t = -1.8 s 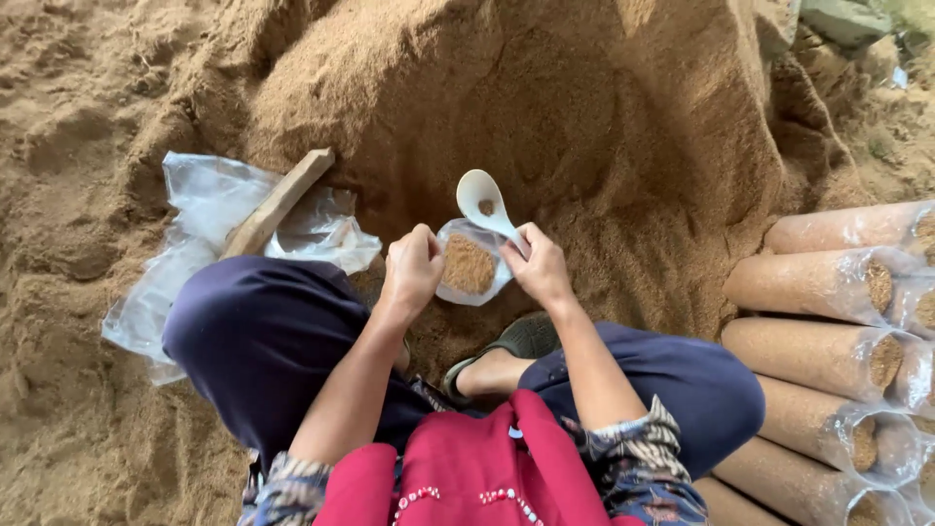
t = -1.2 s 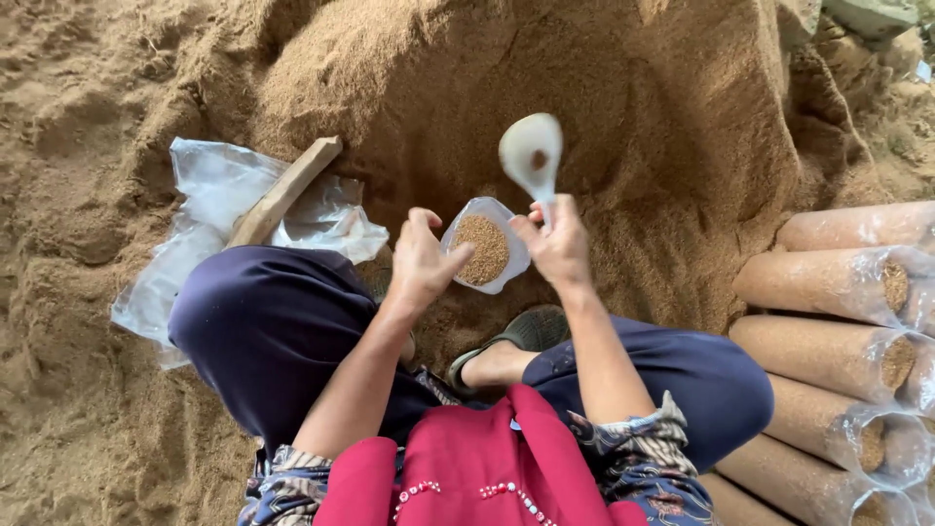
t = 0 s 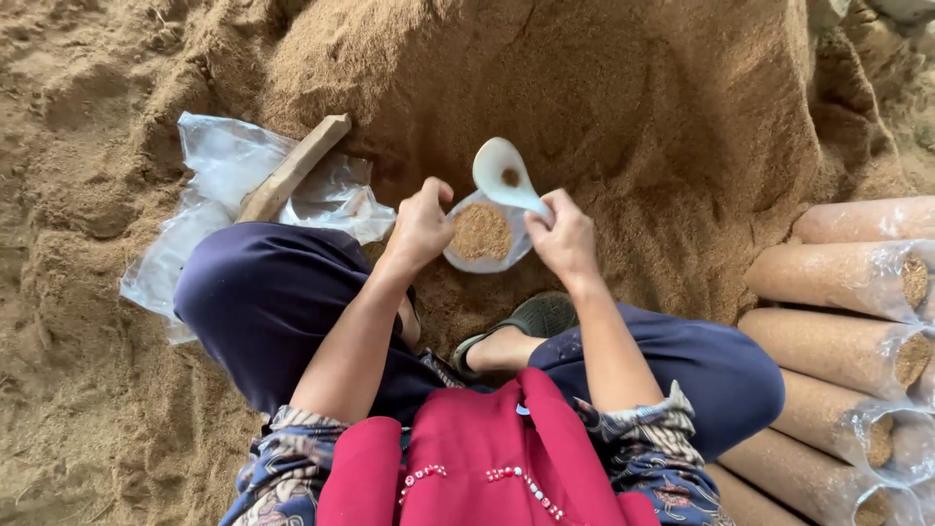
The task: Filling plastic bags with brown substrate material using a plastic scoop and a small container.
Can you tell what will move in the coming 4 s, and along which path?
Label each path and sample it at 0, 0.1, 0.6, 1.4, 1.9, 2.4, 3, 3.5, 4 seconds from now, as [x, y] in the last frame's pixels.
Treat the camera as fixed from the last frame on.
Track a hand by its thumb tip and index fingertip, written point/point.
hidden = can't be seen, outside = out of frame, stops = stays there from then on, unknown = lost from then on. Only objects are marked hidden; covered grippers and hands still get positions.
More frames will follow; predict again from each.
white plastic scoop: [507, 180] [500, 188] [504, 179] [462, 214] [523, 128] [535, 152] [509, 208] [514, 264] [548, 123]
open clear plastic bag of substrate: [485, 232] [486, 242] [485, 239] [461, 237] [461, 237] [461, 237] [453, 245] [458, 241] [454, 235]
left hand: [445, 224]/[453, 205] [447, 233]/[456, 215] [458, 243]/[446, 213] [402, 189]/[368, 144] [386, 208]/[366, 184] [398, 235]/[396, 231] [410, 268]/[423, 268] [427, 252]/[430, 267] [419, 273]/[424, 268]
right hand: [528, 220]/[533, 214] [523, 222]/[528, 217] [514, 220]/[523, 215] [490, 223]/[485, 222] [537, 143]/[536, 140] [575, 168]/[564, 157] [560, 184]/[560, 203] [541, 254]/[542, 262] [554, 138]/[562, 130]

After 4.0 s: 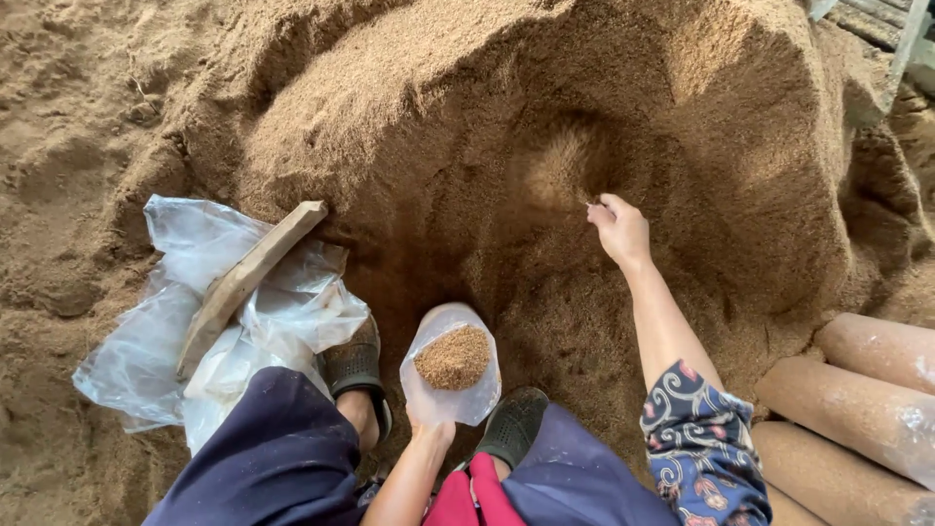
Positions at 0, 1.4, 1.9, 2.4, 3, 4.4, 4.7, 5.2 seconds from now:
white plastic scoop: [580, 194] [580, 261] [587, 212] [488, 368] [485, 297] [544, 266] [529, 293] [584, 185]
open clear plastic bag of substrate: [450, 365] [450, 367] [454, 355] [468, 353] [461, 355] [464, 354] [465, 351] [467, 338]
left hand: [415, 366]/[423, 352] [409, 356]/[426, 349] [414, 347]/[435, 345] [411, 350]/[441, 345] [410, 350]/[441, 345] [421, 351]/[439, 343] [471, 366]/[456, 342] [425, 341]/[445, 333]
right hand: [585, 215]/[596, 202] [599, 269]/[595, 260] [626, 237]/[624, 218] [540, 344]/[530, 349] [522, 294]/[517, 290] [583, 285]/[574, 272] [562, 288]/[559, 282] [620, 211]/[623, 191]

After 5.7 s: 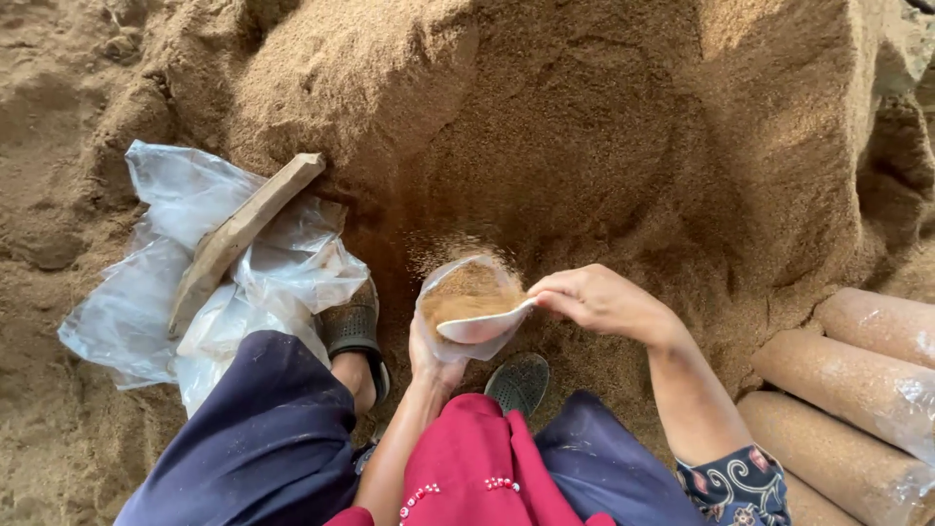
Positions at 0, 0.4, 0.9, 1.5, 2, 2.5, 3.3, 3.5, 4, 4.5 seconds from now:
white plastic scoop: [485, 324] [562, 251] [621, 132] [501, 320] [539, 244] [602, 143] [475, 346] [520, 289] [499, 261] [512, 286]
open clear plastic bag of substrate: [469, 304] [458, 319] [451, 312] [466, 294] [457, 315] [459, 312] [474, 306] [474, 319] [484, 326] [484, 349]
left hand: [422, 298]/[449, 289] [431, 296]/[448, 287] [436, 289]/[441, 279] [418, 288]/[448, 291] [452, 309]/[455, 296] [441, 298]/[449, 286] [391, 289]/[419, 270] [414, 286]/[423, 260] [453, 299]/[440, 301] [445, 321]/[443, 321]
right hand: [543, 297]/[531, 305] [603, 264]/[597, 252] [639, 156]/[647, 141] [557, 284]/[551, 294] [580, 253]/[574, 245] [617, 168]/[621, 154] [542, 349]/[536, 359] [557, 337]/[553, 336] [521, 324]/[536, 329] [514, 345]/[526, 355]

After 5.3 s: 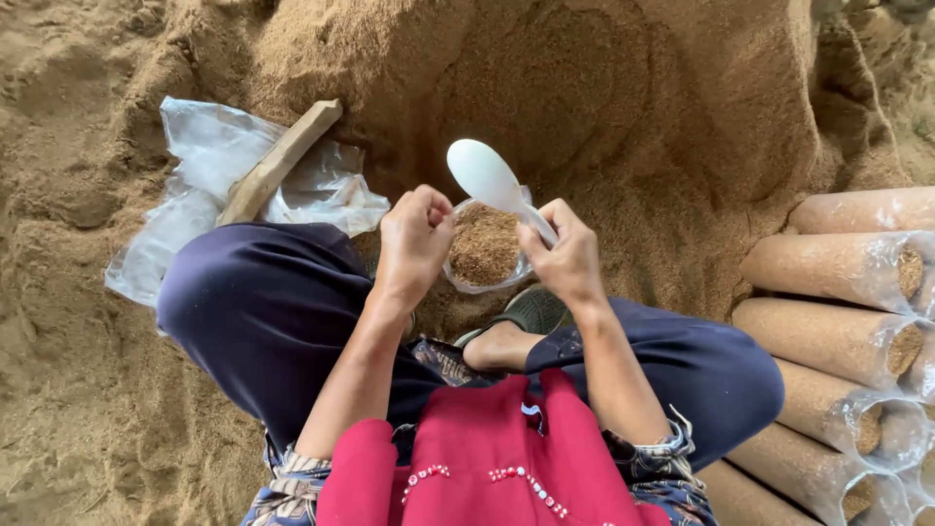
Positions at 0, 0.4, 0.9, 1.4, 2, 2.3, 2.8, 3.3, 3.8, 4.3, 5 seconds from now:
white plastic scoop: [491, 181] [490, 182] [557, 148] [492, 186] [559, 153] [490, 175] [504, 176] [504, 164] [517, 167] [576, 112] [445, 182]
open clear plastic bag of substrate: [485, 245] [484, 247] [481, 242] [481, 250] [479, 247] [480, 251] [481, 260] [482, 250] [484, 246] [475, 245] [464, 272]
left hand: [446, 229]/[450, 220] [443, 234]/[447, 224] [449, 218]/[435, 198] [435, 235]/[441, 210] [429, 208]/[434, 186] [453, 235]/[450, 217] [451, 217]/[458, 208] [440, 250]/[447, 220] [439, 247]/[447, 204] [399, 225]/[386, 215] [395, 253]/[403, 246]
right hand: [510, 227]/[521, 235] [512, 231]/[521, 238] [546, 201]/[556, 219] [508, 234]/[520, 238] [551, 208]/[552, 226] [502, 232]/[520, 238] [517, 230]/[529, 237] [515, 228]/[529, 236] [524, 236]/[537, 241] [596, 163]/[577, 178] [478, 185]/[474, 182]

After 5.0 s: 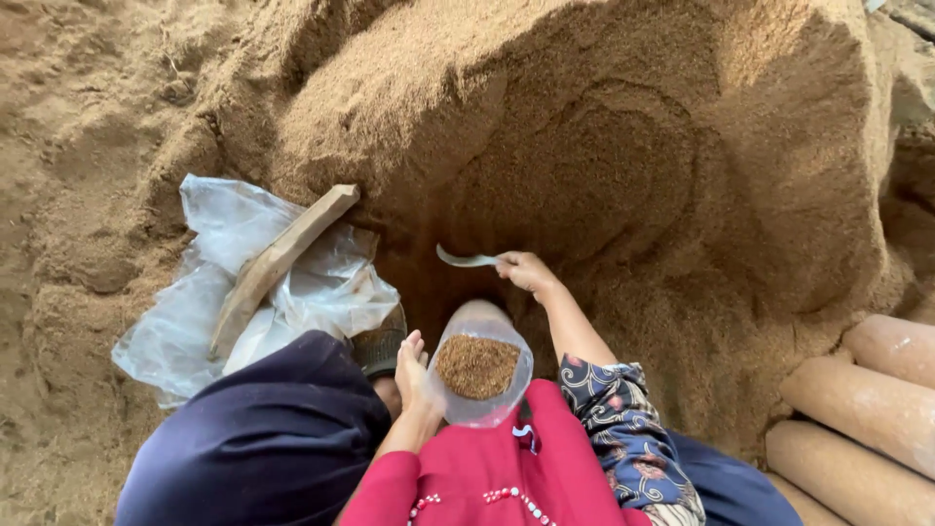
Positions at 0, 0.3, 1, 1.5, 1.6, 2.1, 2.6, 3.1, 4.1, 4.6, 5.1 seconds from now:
white plastic scoop: [466, 259] [553, 212] [522, 370] [510, 372] [551, 316] [560, 255] [602, 210] [510, 390] [645, 188] [581, 287] [540, 290]
open clear plastic bag of substrate: [478, 367] [473, 382] [480, 343] [470, 356] [469, 360] [484, 370] [503, 347] [503, 333] [489, 366] [507, 338] [500, 341]
left hand: [406, 344]/[416, 331] [395, 348]/[411, 333] [424, 325]/[441, 318] [414, 336]/[437, 332] [416, 337]/[440, 333] [436, 347]/[443, 333] [447, 323]/[466, 319] [442, 315]/[468, 320] [446, 337]/[445, 328] [447, 315]/[478, 321] [445, 320]/[455, 319]
right hand: [501, 267]/[497, 260] [559, 225]/[565, 216] [580, 389]/[564, 372] [576, 371]/[571, 384] [606, 336]/[591, 332] [576, 267]/[576, 259] [634, 244]/[635, 227] [563, 372]/[575, 386] [650, 213]/[655, 205] [632, 323]/[626, 306] [602, 297]/[590, 298]

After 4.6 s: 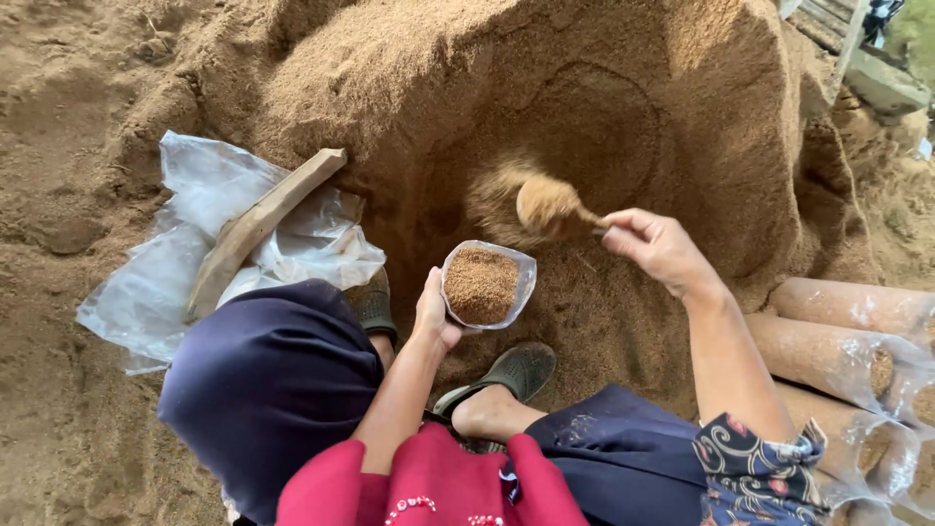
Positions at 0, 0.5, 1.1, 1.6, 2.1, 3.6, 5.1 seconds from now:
white plastic scoop: [561, 210] [524, 219] [556, 174] [556, 189] [494, 292] [485, 248] [506, 251]
open clear plastic bag of substrate: [486, 285] [481, 283] [482, 305] [488, 279] [480, 295] [478, 304] [481, 310]
left hand: [433, 258]/[458, 270] [433, 257]/[439, 264] [433, 279]/[433, 276] [438, 248]/[449, 249] [452, 277]/[438, 257] [444, 301]/[428, 274] [437, 299]/[437, 298]
right hand: [605, 238]/[600, 226] [578, 221]/[567, 226] [566, 185]/[565, 184] [586, 221]/[587, 208] [542, 314]/[535, 330] [512, 292]/[523, 289] [515, 301]/[524, 306]

